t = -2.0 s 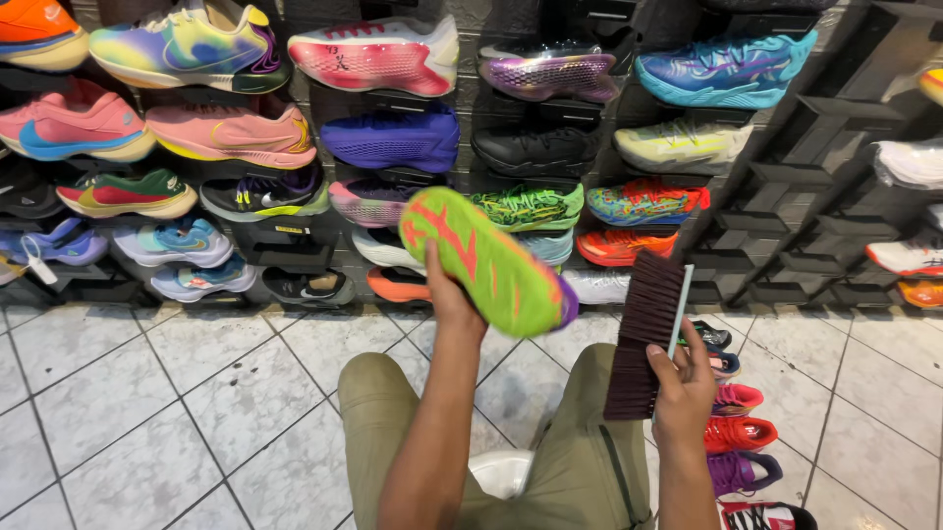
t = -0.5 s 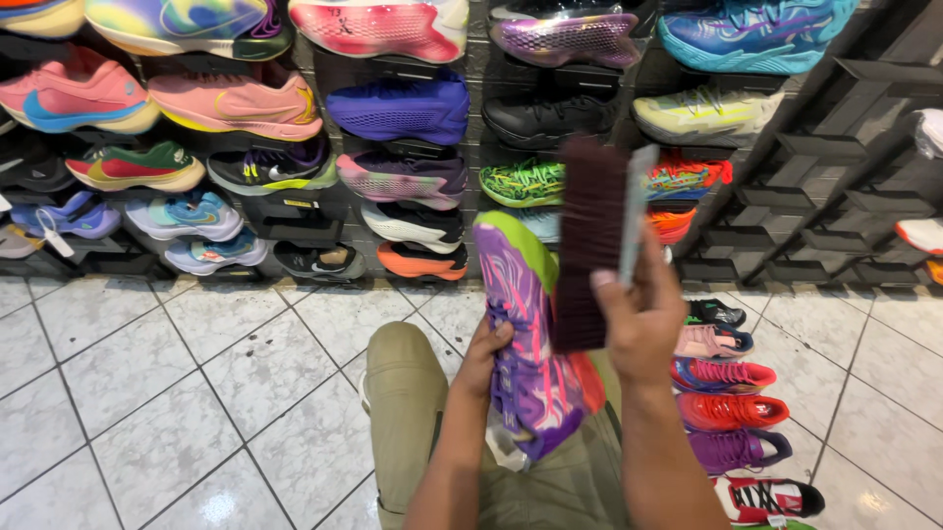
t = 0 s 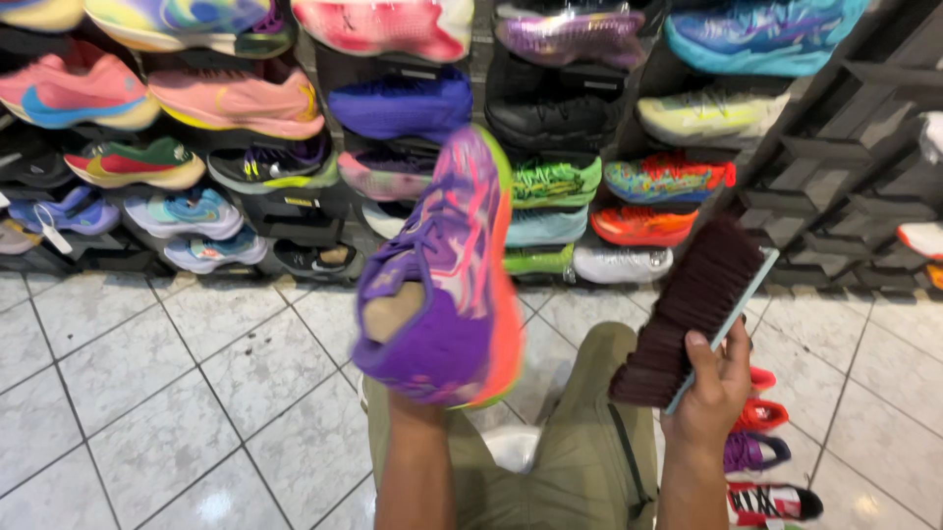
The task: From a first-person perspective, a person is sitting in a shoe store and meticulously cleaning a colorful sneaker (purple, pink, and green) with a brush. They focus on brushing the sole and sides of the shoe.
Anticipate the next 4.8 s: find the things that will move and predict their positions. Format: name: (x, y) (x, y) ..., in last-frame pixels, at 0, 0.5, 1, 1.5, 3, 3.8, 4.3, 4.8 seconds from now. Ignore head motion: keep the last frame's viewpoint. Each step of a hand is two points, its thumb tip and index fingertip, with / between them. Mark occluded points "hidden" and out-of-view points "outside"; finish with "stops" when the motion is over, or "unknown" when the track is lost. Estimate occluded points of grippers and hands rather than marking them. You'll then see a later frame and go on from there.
purple, pink and green sneaker: (445, 280) (490, 324) (532, 347) (519, 371) (493, 267) (514, 279) (520, 305) (508, 266)
dark-bristled brush with pale blue back: (693, 312) (600, 333) (631, 354) (622, 342) (580, 371) (565, 322) (592, 193) (513, 330)
left hand: (435, 284)/(425, 259) (495, 331)/(524, 309) (456, 328)/(507, 312) (466, 351)/(538, 342) (497, 302)/(473, 265) (534, 319)/(511, 286) (536, 321)/(516, 298) (496, 312)/(491, 311)
right hand: (695, 342)/(721, 312) (605, 371)/(644, 332) (632, 382)/(655, 341) (630, 363)/(635, 332) (587, 409)/(615, 349) (574, 355)/(610, 294) (572, 253)/(645, 193) (527, 398)/(548, 327)

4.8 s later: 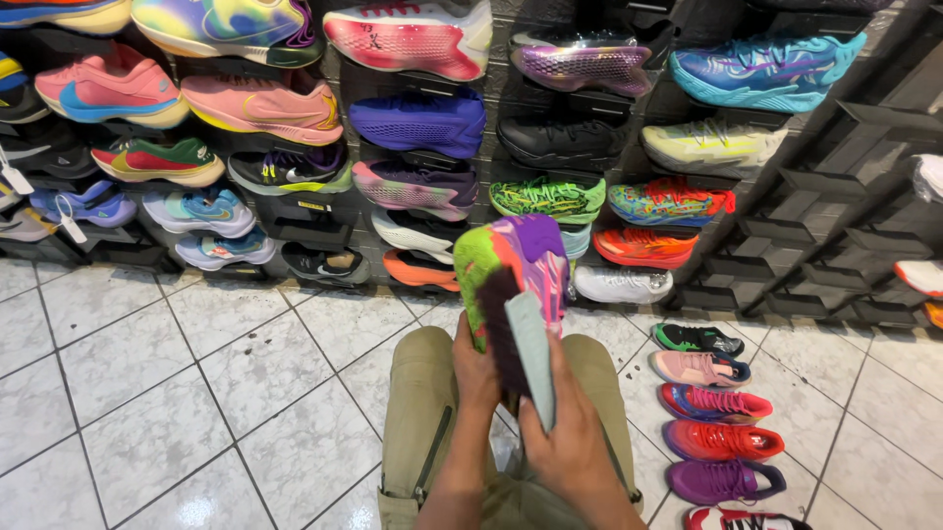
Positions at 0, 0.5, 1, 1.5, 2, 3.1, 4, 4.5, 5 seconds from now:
purple, pink and green sneaker: (516, 280) (487, 281) (530, 297) (559, 339) (517, 321) (452, 243) (496, 306) (472, 308) (456, 310)
dark-bristled brush with pale blue back: (519, 342) (547, 418) (563, 341) (754, 175) (572, 267) (656, 376) (608, 331) (633, 308) (578, 351)
left hand: (502, 324)/(497, 323) (482, 321)/(470, 295) (533, 338)/(519, 324) (566, 356)/(543, 328) (535, 338)/(514, 318) (457, 287)/(431, 256) (537, 350)/(507, 319) (506, 348)/(470, 315) (485, 345)/(457, 308)
right hand: (529, 409)/(553, 340) (564, 481)/(574, 403) (573, 391)/(599, 325) (646, 228)/(757, 207) (568, 320)/(612, 265) (680, 430)/(683, 378) (657, 327)/(631, 298) (653, 309)/(638, 285) (584, 393)/(597, 371)

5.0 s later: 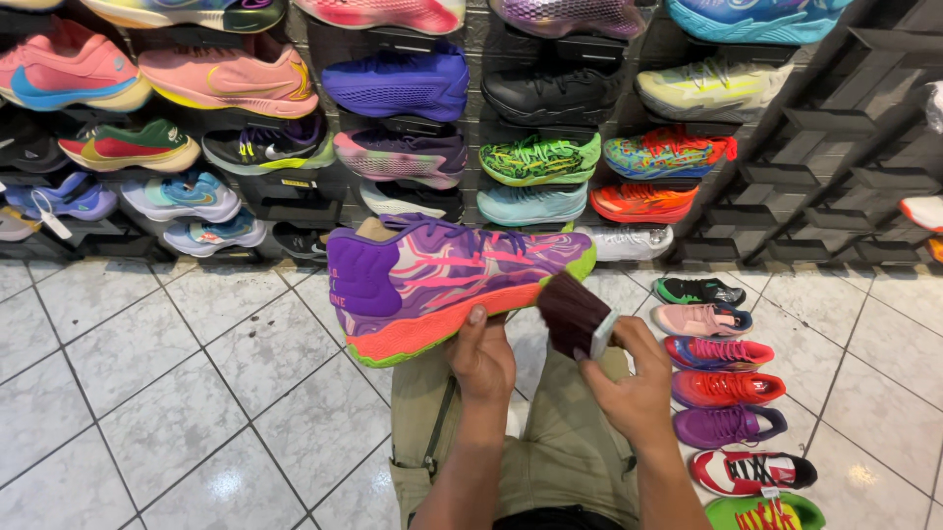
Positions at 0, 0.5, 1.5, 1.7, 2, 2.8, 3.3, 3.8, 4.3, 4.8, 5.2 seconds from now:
purple, pink and green sneaker: (449, 283) (424, 287) (414, 294) (420, 291) (432, 273) (471, 280) (475, 280) (485, 283) (473, 279) (468, 275) (485, 281)
dark-bristled brush with pale blue back: (578, 315) (577, 317) (593, 337) (579, 333) (575, 337) (517, 346) (520, 346) (584, 312) (644, 301) (582, 316) (531, 347)
left hand: (481, 316)/(451, 280) (460, 314)/(423, 283) (443, 326)/(411, 294) (442, 322)/(420, 289) (418, 301)/(431, 282) (443, 299)/(479, 296) (445, 291)/(477, 301) (452, 296)/(474, 306) (442, 305)/(461, 292) (440, 300)/(462, 288) (460, 298)/(485, 293)
right hand: (586, 356)/(598, 334) (574, 359)/(589, 328) (595, 363)/(614, 333) (585, 357)/(597, 329) (580, 372)/(598, 335) (554, 375)/(553, 345) (540, 378)/(546, 345) (584, 354)/(604, 322) (634, 337)/(654, 311) (589, 355)/(601, 322) (556, 385)/(554, 345)

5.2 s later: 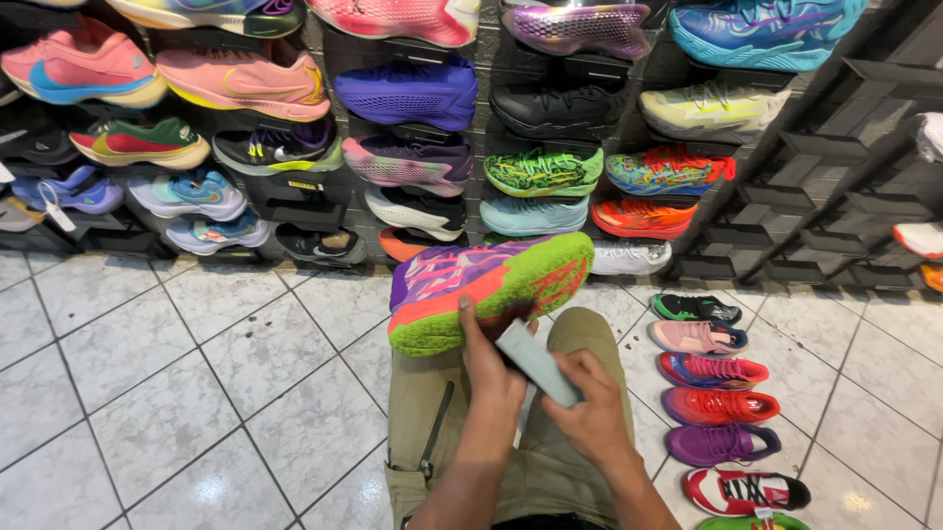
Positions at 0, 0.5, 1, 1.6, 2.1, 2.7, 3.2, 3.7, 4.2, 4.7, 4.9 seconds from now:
purple, pink and green sneaker: (488, 289) (473, 263) (525, 288) (528, 291) (567, 276) (554, 291) (550, 285) (553, 268) (544, 234) (546, 213) (539, 228)
dark-bristled brush with pale blue back: (530, 356) (630, 336) (584, 329) (635, 327) (621, 329) (658, 255) (565, 428) (670, 272) (586, 301) (622, 323) (610, 318)
left hand: (463, 304)/(487, 301) (500, 300)/(454, 282) (543, 324)/(501, 290) (552, 320)/(502, 286) (531, 309)/(531, 274) (506, 309)/(521, 298) (507, 309)/(522, 304) (510, 285)/(521, 294) (512, 274)/(549, 273) (503, 260)/(558, 247) (491, 277)/(553, 254)
right hand: (554, 395)/(554, 355) (624, 364)/(639, 332) (596, 358)/(604, 317) (639, 333)/(620, 315) (625, 336)/(613, 311) (658, 304)/(688, 271) (612, 463)/(589, 427) (650, 294)/(653, 268) (584, 312)/(581, 281) (616, 337)/(616, 329) (605, 336)/(605, 326)

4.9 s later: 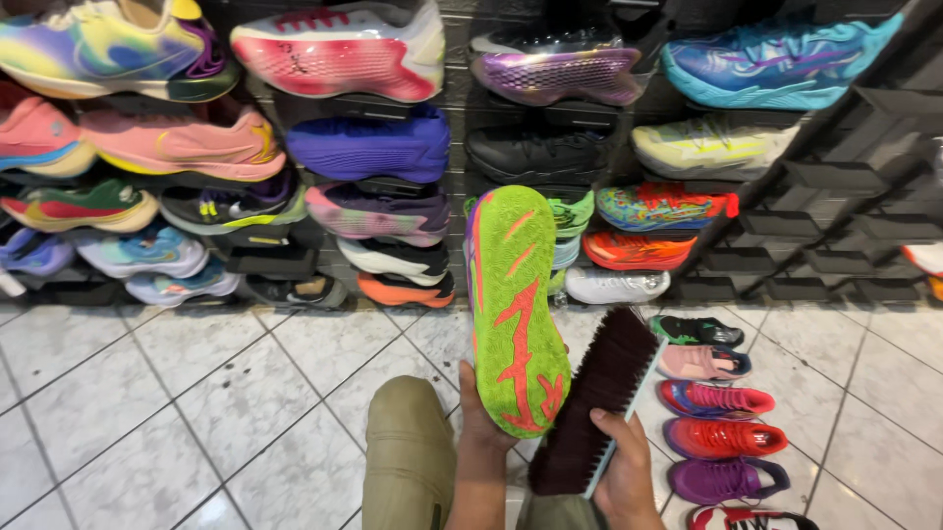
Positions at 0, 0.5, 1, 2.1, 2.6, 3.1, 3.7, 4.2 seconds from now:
purple, pink and green sneaker: (516, 309) (494, 328) (492, 347) (483, 339) (484, 345) (480, 353) (502, 349) (502, 357)
dark-bristled brush with pale blue back: (601, 400) (638, 424) (555, 460) (558, 460) (514, 488) (507, 487) (527, 475) (566, 459)
left hand: (463, 373)/(534, 336) (445, 393)/(532, 363) (449, 401)/(510, 366) (443, 406)/(503, 366) (443, 404)/(524, 374) (434, 406)/(524, 373) (457, 412)/(525, 374) (459, 421)/(523, 377)
right hand: (596, 424)/(596, 409) (641, 455)/(657, 401) outside/(585, 455) outside/(594, 458) outside/(550, 473) outside/(541, 479) outside/(564, 469) outside/(601, 455)

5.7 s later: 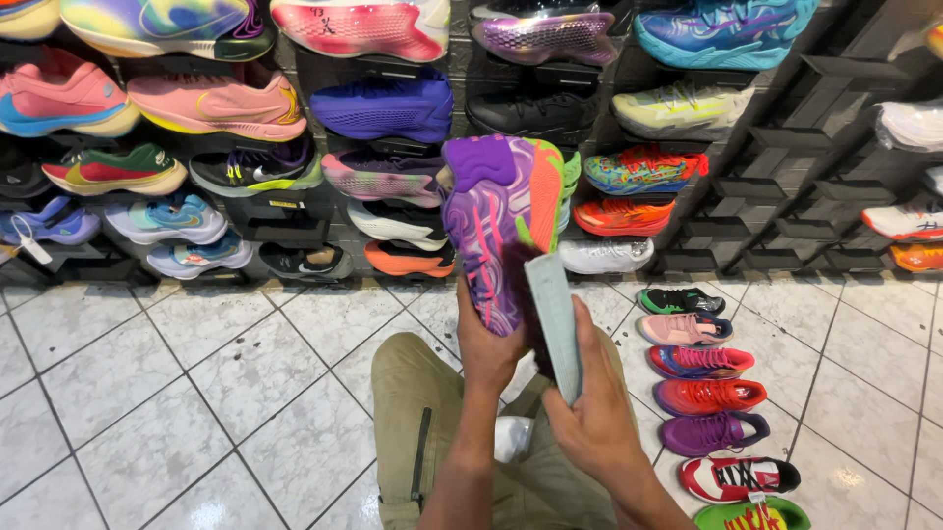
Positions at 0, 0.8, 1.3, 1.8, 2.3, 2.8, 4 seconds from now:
purple, pink and green sneaker: (501, 228) (516, 247) (510, 240) (513, 257) (529, 261) (483, 251) (442, 253)
dark-bristled brush with pale blue back: (547, 324) (586, 240) (606, 341) (594, 333) (634, 140) (562, 287) (556, 342)
left hand: (536, 320)/(480, 273) (563, 339)/(483, 281) (548, 332)/(486, 278) (523, 330)/(535, 294) (561, 343)/(518, 285) (532, 322)/(485, 284) (485, 301)/(461, 281)
right hand: (562, 401)/(579, 308) (588, 318)/(622, 223) (592, 391)/(635, 325) (590, 385)/(623, 309) (614, 216)/(677, 121) (563, 348)/(597, 269) (561, 393)/(574, 337)

